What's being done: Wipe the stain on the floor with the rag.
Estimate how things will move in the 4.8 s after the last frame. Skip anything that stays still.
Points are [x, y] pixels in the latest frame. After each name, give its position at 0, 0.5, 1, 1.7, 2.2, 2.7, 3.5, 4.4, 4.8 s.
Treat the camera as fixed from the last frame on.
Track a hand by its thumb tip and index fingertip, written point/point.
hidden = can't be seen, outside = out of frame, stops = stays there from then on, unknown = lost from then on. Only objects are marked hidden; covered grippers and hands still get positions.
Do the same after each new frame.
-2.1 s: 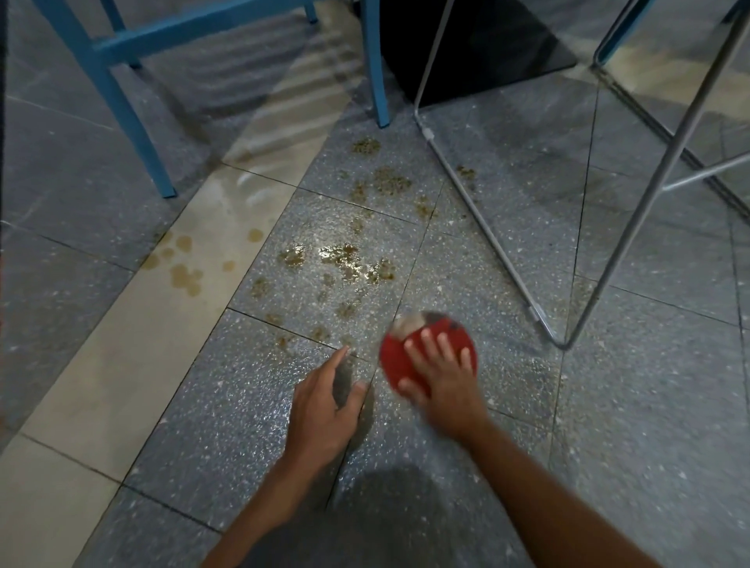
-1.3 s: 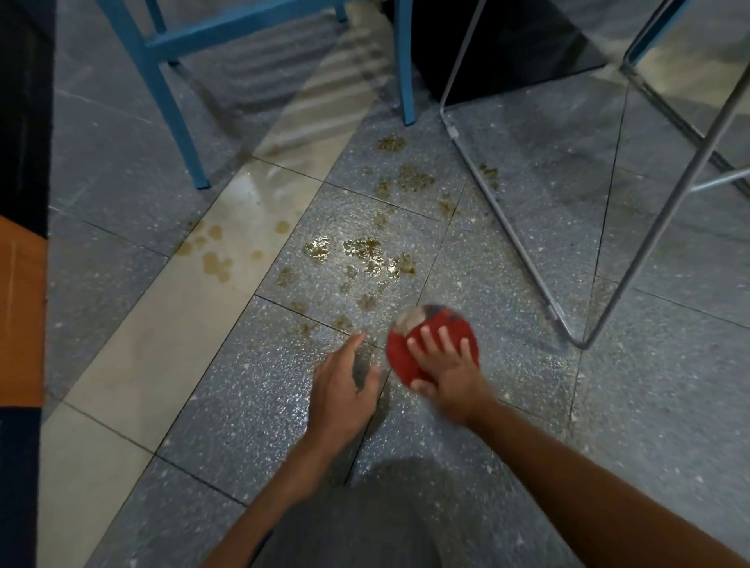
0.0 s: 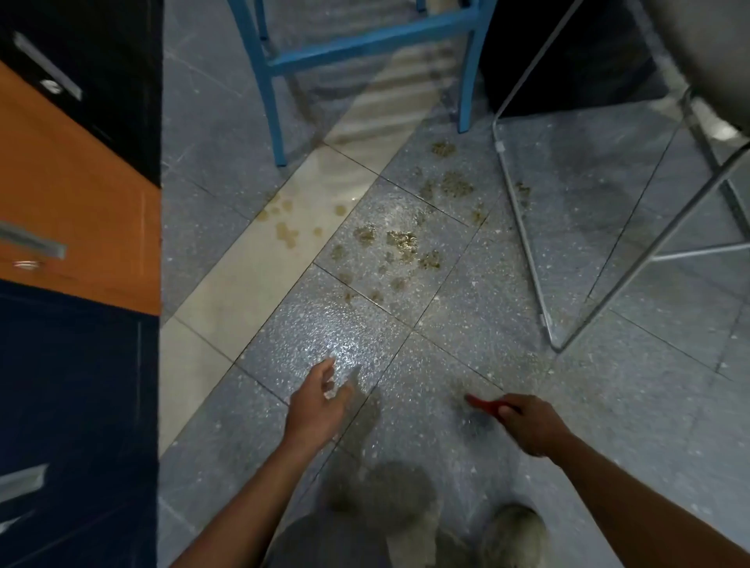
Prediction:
red rag: [487, 406] [298, 553] outside [226, 193] [248, 201] [267, 227] [289, 256] [328, 232] [320, 200]
left hand: [351, 385]/[337, 359] [268, 547]/[280, 454] outside/[36, 239] [224, 214]/[211, 209] [255, 225]/[252, 225] [293, 225]/[287, 204] [305, 276]/[318, 247] [356, 241]/[348, 207] [349, 195]/[331, 173]
right hand: [502, 413]/[491, 410] [320, 436]/[265, 465] [50, 185]/[72, 213] [246, 190]/[249, 189] [288, 196]/[278, 188] [313, 196]/[307, 186] [349, 209]/[348, 202] [364, 215]/[363, 204] [383, 226]/[385, 217]

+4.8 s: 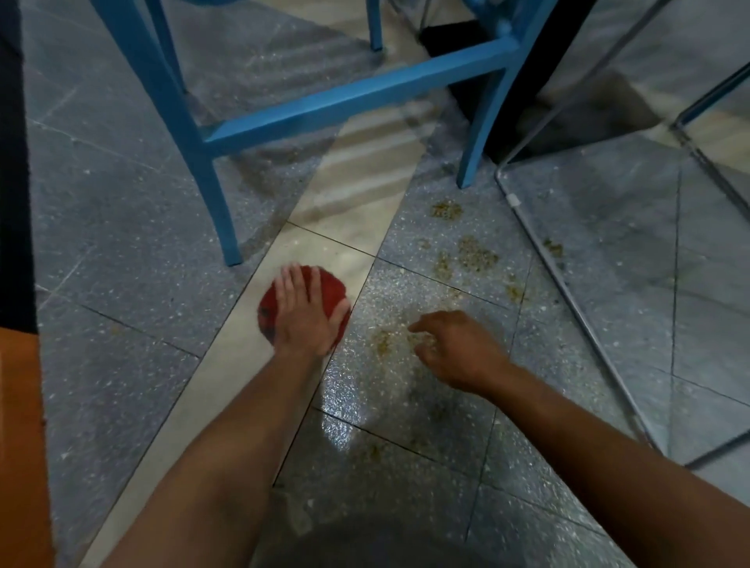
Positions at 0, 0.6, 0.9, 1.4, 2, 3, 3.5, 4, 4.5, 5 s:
red rag: [304, 309] [335, 328] [350, 442] [390, 478] [390, 448] [403, 449] [477, 372] [428, 376] [531, 338] [532, 306]
left hand: [347, 297]/[311, 266] [377, 333]/[359, 294] [353, 489]/[385, 436] [405, 531]/[431, 475] [400, 494]/[425, 441] [416, 346]/[434, 303] [422, 310]/[418, 271] [434, 293]/[417, 255] [446, 341]/[443, 296] [482, 293]/[476, 257]
right hand: [417, 347]/[411, 327] [427, 354]/[421, 332] [439, 350]/[434, 328] [444, 341]/[439, 319] [487, 336]/[480, 318] [378, 455]/[394, 406] [458, 365]/[490, 346] [402, 377]/[418, 344] [513, 326]/[543, 313] [511, 295]/[532, 277]

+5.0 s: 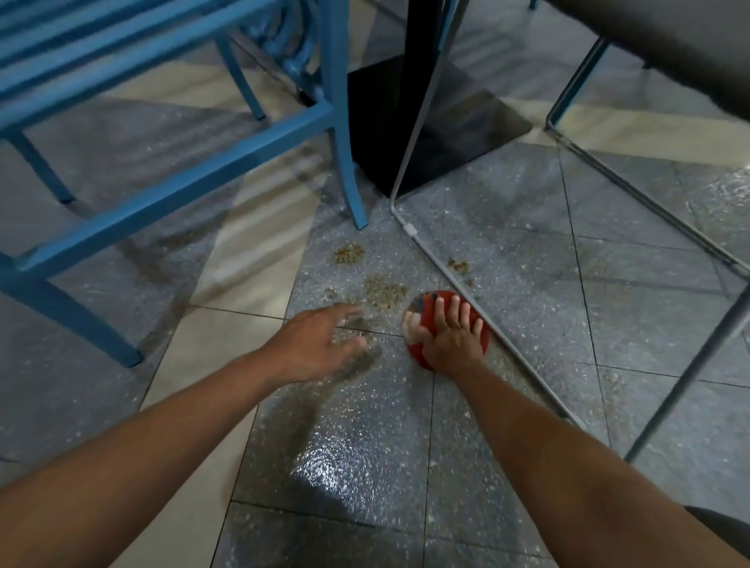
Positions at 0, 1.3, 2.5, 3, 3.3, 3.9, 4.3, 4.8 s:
red rag: [446, 330] [352, 375] [333, 336] [346, 338] [287, 295] [294, 262] [322, 324] [376, 388]
left hand: [366, 341]/[361, 304] [316, 348]/[312, 314] [360, 358]/[360, 320] [372, 360]/[373, 323] [315, 303]/[306, 273] [320, 254]/[309, 235] [337, 341]/[351, 312] [387, 421]/[412, 389]
right hand: [422, 325]/[442, 301] [327, 382]/[341, 343] [416, 322]/[421, 306] [386, 316]/[392, 295] [409, 311]/[416, 289] [418, 321]/[422, 295] [431, 325]/[436, 299] [427, 325]/[427, 302]

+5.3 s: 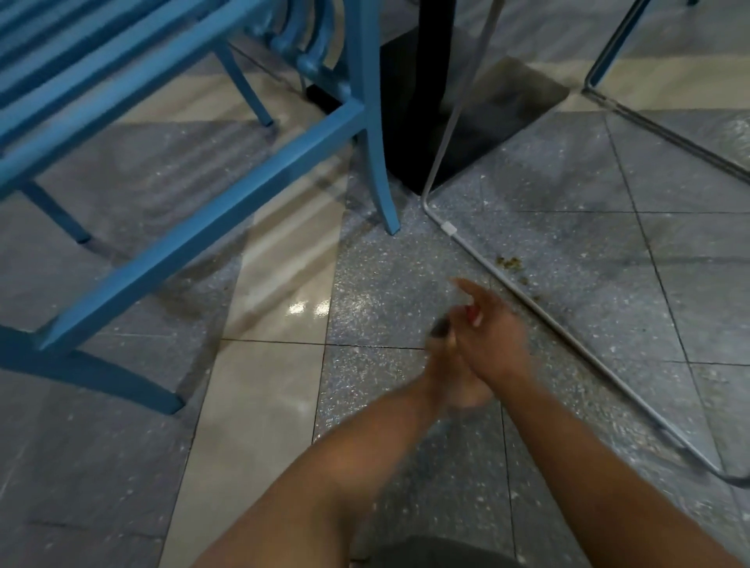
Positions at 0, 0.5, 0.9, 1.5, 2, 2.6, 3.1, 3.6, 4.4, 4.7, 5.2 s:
red rag: [459, 323] [356, 299] [447, 456] [304, 422] [340, 370] [431, 395] [454, 311] [462, 403] [506, 237] [574, 295] [648, 366]
left hand: [508, 367]/[512, 358] [390, 289]/[365, 263] [460, 495]/[486, 456] [335, 435]/[329, 388] [367, 391]/[370, 349] [456, 426]/[459, 388] [494, 317]/[477, 282] [464, 365]/[468, 391] [526, 255]/[508, 250] [595, 324]/[580, 322] [639, 329]/[652, 350]
right hand: [457, 305]/[459, 279] [475, 341]/[474, 315] [482, 315]/[481, 291] [385, 332]/[381, 308] [400, 324]/[395, 300] [446, 335]/[441, 312] [553, 344]/[543, 313] [585, 350]/[581, 317] [643, 395]/[644, 367] [674, 407]/[683, 380] [733, 450]/[723, 396]

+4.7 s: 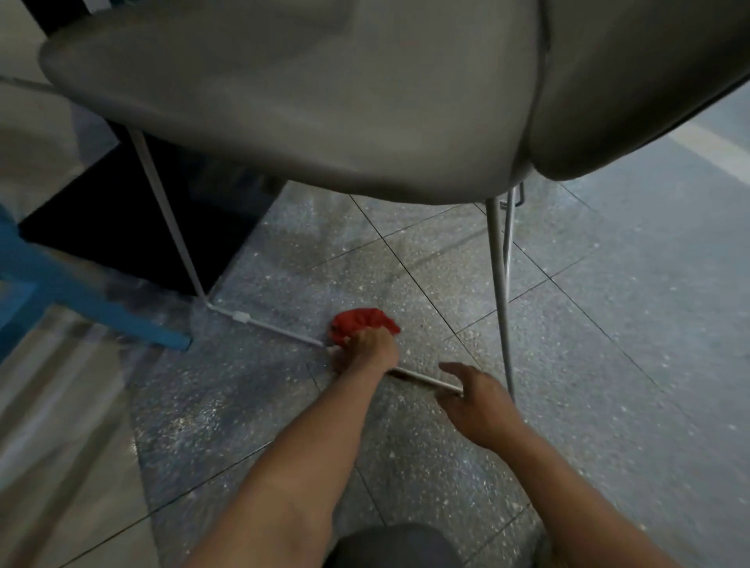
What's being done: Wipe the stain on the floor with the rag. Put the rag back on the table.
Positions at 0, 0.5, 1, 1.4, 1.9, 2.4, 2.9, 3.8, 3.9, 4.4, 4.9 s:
red rag: [362, 328] [421, 363] [352, 385] [415, 402] [352, 335] [410, 439] [336, 513] hidden hidden hidden hidden
left hand: [384, 344]/[377, 345] [404, 340]/[419, 350] [373, 407]/[364, 391] [392, 381]/[408, 392] [375, 339]/[365, 339] [410, 451]/[420, 435] [344, 545]/[323, 516] unknown
right hand: [439, 391]/[440, 364] [476, 403]/[458, 367] [473, 426]/[447, 405] [467, 402]/[443, 383] [481, 416]/[464, 398] [496, 446]/[493, 437] [373, 429]/[384, 439] unknown

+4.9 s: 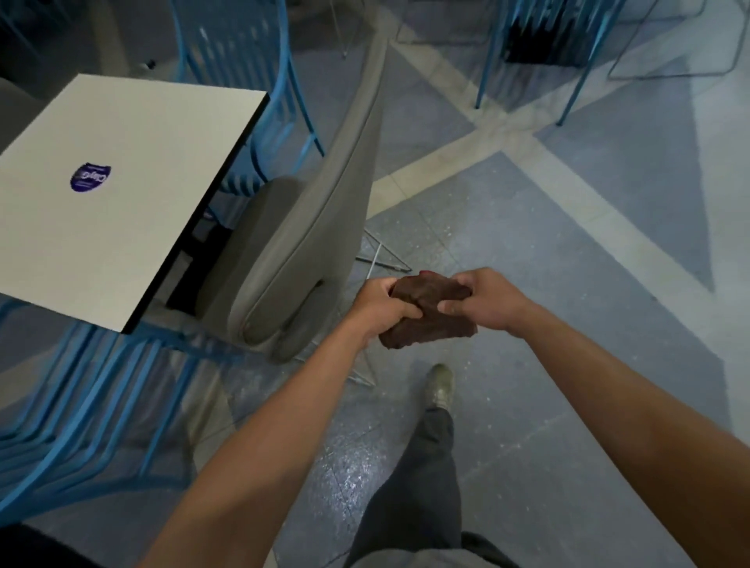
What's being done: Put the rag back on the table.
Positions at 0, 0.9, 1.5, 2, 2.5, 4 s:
red rag: [428, 310] [480, 84] [474, 19] outside outside outside
left hand: [419, 320]/[419, 293] [473, 98]/[464, 90] [474, 26]/[461, 24] outside outside outside
right hand: [440, 308]/[446, 304] [492, 78]/[496, 74] [486, 10]/[487, 11] outside outside outside

